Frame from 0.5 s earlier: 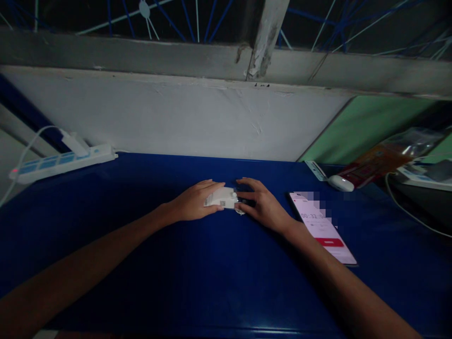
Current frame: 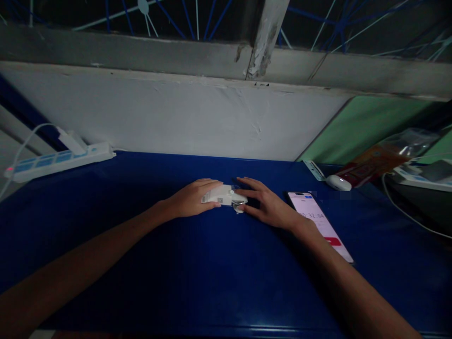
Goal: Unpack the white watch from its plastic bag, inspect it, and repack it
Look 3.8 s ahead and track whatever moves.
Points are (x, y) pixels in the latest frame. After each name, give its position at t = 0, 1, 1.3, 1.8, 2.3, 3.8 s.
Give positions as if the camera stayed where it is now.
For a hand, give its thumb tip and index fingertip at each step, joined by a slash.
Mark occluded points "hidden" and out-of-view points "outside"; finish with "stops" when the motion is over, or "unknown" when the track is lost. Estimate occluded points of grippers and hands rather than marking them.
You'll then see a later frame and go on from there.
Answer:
white wristwatch: (239, 201) (249, 174) (239, 166) (227, 180) stops
small clear plastic bag: (220, 196) (221, 195) (208, 190) stops
left hand: (218, 206)/(225, 185) (224, 204)/(226, 181) (235, 191)/(240, 199) (233, 191)/(242, 206) (233, 189)/(244, 205) (235, 197)/(243, 203)
right hand: (240, 207)/(232, 191) (250, 153)/(247, 152) (228, 151)/(222, 145) (234, 151)/(206, 161) (232, 156)/(210, 164) (227, 156)/(210, 162)

